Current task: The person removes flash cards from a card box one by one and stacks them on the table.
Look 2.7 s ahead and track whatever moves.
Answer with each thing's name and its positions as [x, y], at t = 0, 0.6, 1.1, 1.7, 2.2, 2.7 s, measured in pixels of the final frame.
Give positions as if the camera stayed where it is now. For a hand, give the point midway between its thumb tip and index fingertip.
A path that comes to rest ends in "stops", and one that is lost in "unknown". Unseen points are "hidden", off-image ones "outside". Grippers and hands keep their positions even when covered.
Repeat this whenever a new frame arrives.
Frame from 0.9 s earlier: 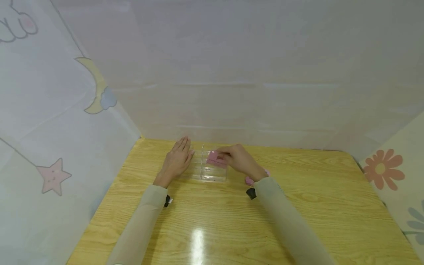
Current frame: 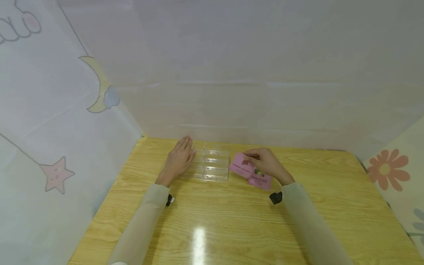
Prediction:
pink flash card with a star picture: [242, 166] [255, 171] [259, 173] [260, 174] stops
right hand: [249, 157] [261, 162] [264, 164] stops

